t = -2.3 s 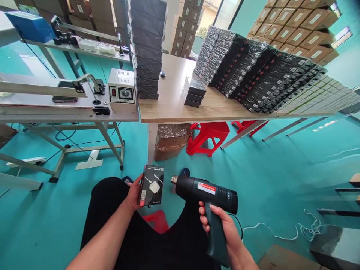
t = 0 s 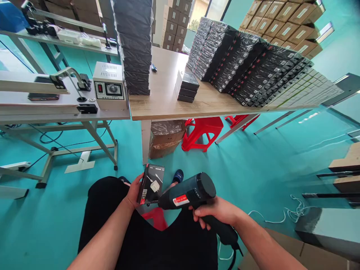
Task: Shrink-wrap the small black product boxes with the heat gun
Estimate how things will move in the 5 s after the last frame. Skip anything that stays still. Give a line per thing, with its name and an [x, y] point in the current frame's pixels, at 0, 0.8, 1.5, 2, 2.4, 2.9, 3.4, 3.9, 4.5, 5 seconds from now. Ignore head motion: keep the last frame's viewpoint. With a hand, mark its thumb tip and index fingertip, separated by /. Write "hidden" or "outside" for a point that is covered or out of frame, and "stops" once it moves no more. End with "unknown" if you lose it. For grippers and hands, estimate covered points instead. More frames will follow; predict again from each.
small black product box: [152, 184] [151, 185] [143, 177] [140, 179] [137, 178] [143, 178] [143, 179] [141, 178] [145, 182] [151, 190]
dark teal heat gun with red label: [187, 193] [191, 170] [192, 183] [178, 191] [176, 187] [190, 180] [189, 180] [197, 190] [190, 196] [197, 186]
left hand: [146, 174]/[155, 178] [146, 175]/[154, 179] [134, 170]/[142, 170] [137, 172]/[143, 173] [135, 173]/[142, 174] [133, 173]/[141, 174] [134, 174]/[141, 172] [138, 182]/[139, 177] [140, 182]/[142, 178] [145, 183]/[147, 182]
right hand: [195, 208]/[189, 206] [190, 188]/[187, 188] [193, 202]/[185, 200] [182, 208]/[176, 207] [183, 206]/[177, 203] [192, 195]/[186, 194] [190, 193]/[185, 191] [202, 206]/[194, 203] [194, 215]/[187, 212] [199, 203]/[192, 200]

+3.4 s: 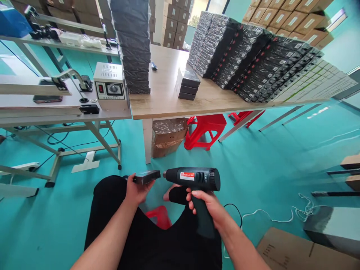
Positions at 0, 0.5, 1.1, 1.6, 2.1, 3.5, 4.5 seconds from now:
small black product box: [147, 177] [145, 176] [148, 180] [154, 189] [155, 191] [150, 183] [146, 179]
dark teal heat gun with red label: [192, 178] [200, 188] [193, 194] [201, 184] [198, 179] [193, 199] [200, 198]
left hand: [138, 173]/[144, 171] [141, 180]/[142, 175] [143, 180]/[145, 176] [149, 182]/[150, 180] [151, 182]/[150, 181] [143, 178]/[146, 174] [143, 172]/[153, 173]
right hand: [193, 191]/[188, 190] [205, 204]/[197, 201] [197, 213]/[190, 210] [203, 201]/[195, 198] [200, 195]/[193, 194] [199, 222]/[192, 220] [208, 217]/[199, 215]

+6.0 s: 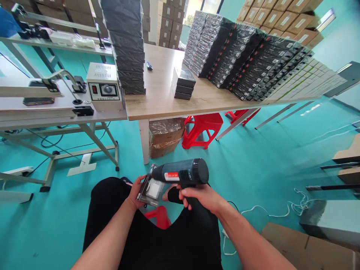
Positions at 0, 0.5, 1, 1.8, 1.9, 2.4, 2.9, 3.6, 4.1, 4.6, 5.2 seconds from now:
small black product box: [151, 191] [151, 182] [152, 182] [150, 182] [151, 182] [150, 181] [144, 175] [142, 177] [144, 175] [145, 177] [142, 176]
dark teal heat gun with red label: [179, 173] [169, 204] [192, 166] [185, 190] [189, 174] [173, 189] [180, 189] [179, 186] [193, 178] [188, 180] [195, 184]
left hand: [147, 176]/[152, 180] [145, 178]/[148, 177] [145, 175]/[150, 179] [144, 175]/[151, 178] [145, 175]/[152, 178] [144, 175]/[151, 177] [138, 170]/[146, 169] [136, 171]/[142, 174] [133, 172]/[141, 173] [135, 172]/[142, 175] [139, 180]/[140, 174]
right hand: [183, 192]/[178, 192] [180, 225]/[180, 226] [189, 177]/[186, 177] [193, 204]/[188, 201] [194, 194]/[189, 192] [178, 214]/[174, 214] [187, 208]/[181, 206] [183, 204]/[177, 202] [193, 191]/[188, 189] [189, 194]/[184, 193] [198, 196]/[191, 196]

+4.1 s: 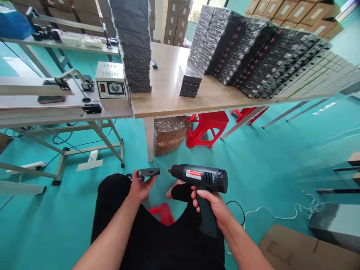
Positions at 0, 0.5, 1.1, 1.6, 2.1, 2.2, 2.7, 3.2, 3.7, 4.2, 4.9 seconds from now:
small black product box: [148, 173] [150, 174] [146, 173] [146, 174] [148, 175] [151, 179] [157, 189] [159, 183] [161, 177] [156, 182] [152, 180]
dark teal heat gun with red label: [198, 176] [192, 177] [200, 182] [196, 188] [199, 186] [192, 196] [202, 178] [210, 182] [203, 181] [203, 177] [190, 195]
left hand: [138, 169]/[146, 170] [140, 169]/[147, 172] [144, 177]/[145, 171] [142, 178]/[142, 173] [143, 176]/[145, 172] [148, 178]/[150, 175] [154, 183]/[154, 181] unknown
right hand: [197, 189]/[192, 187] [193, 192]/[189, 190] [202, 194]/[196, 194] [200, 204]/[193, 202] [199, 206]/[193, 204] [199, 212]/[191, 209] [205, 193]/[197, 191] [213, 197]/[206, 195] [206, 197]/[200, 196] [207, 193]/[200, 191] [197, 216]/[192, 215]

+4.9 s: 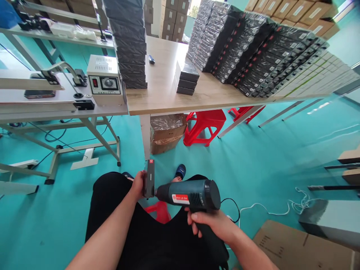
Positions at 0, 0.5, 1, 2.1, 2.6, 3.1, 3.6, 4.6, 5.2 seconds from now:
small black product box: [149, 178] [150, 179] [150, 178] [144, 175] [147, 174] [159, 174] [160, 177] [157, 180] [161, 177]
dark teal heat gun with red label: [187, 194] [181, 194] [180, 191] [183, 199] [199, 191] [209, 185] [208, 183] [191, 184] [205, 182]
left hand: [146, 172]/[148, 174] [145, 172]/[148, 172] [146, 171]/[148, 171] [137, 168]/[142, 170] [138, 166]/[151, 167] [152, 182]/[158, 172] [153, 183]/[159, 174] [152, 184]/[159, 175] [152, 182]/[157, 173]
right hand: [193, 216]/[188, 214] [187, 216]/[184, 218] [188, 212]/[184, 212] [186, 220]/[182, 223] [204, 207]/[196, 206] [212, 201]/[205, 198] [211, 198]/[204, 196] [189, 202]/[185, 200] [204, 197]/[199, 195]

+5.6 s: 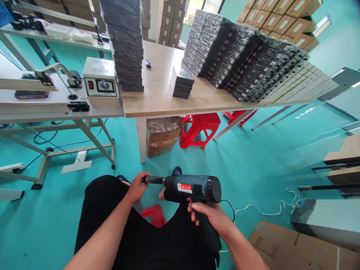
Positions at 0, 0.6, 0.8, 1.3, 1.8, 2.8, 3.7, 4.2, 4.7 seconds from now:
small black product box: [153, 180] [145, 180] [153, 179] [148, 190] [143, 183] hidden [143, 180] [136, 180] [132, 197]
dark teal heat gun with red label: [191, 187] [175, 186] [194, 180] [186, 174] [187, 202] [198, 188] [187, 199] [190, 188] [182, 169]
left hand: [146, 185]/[152, 175] [147, 186]/[153, 177] [146, 184]/[149, 176] [143, 183]/[146, 179] [136, 179]/[139, 175] unknown
right hand: [194, 202]/[189, 199] [180, 205]/[175, 201] [191, 195]/[187, 194] [190, 192]/[184, 190] [192, 225]/[187, 223] [208, 206]/[197, 204] [194, 221]/[187, 217] [197, 203]/[190, 201] [186, 187]/[178, 184]

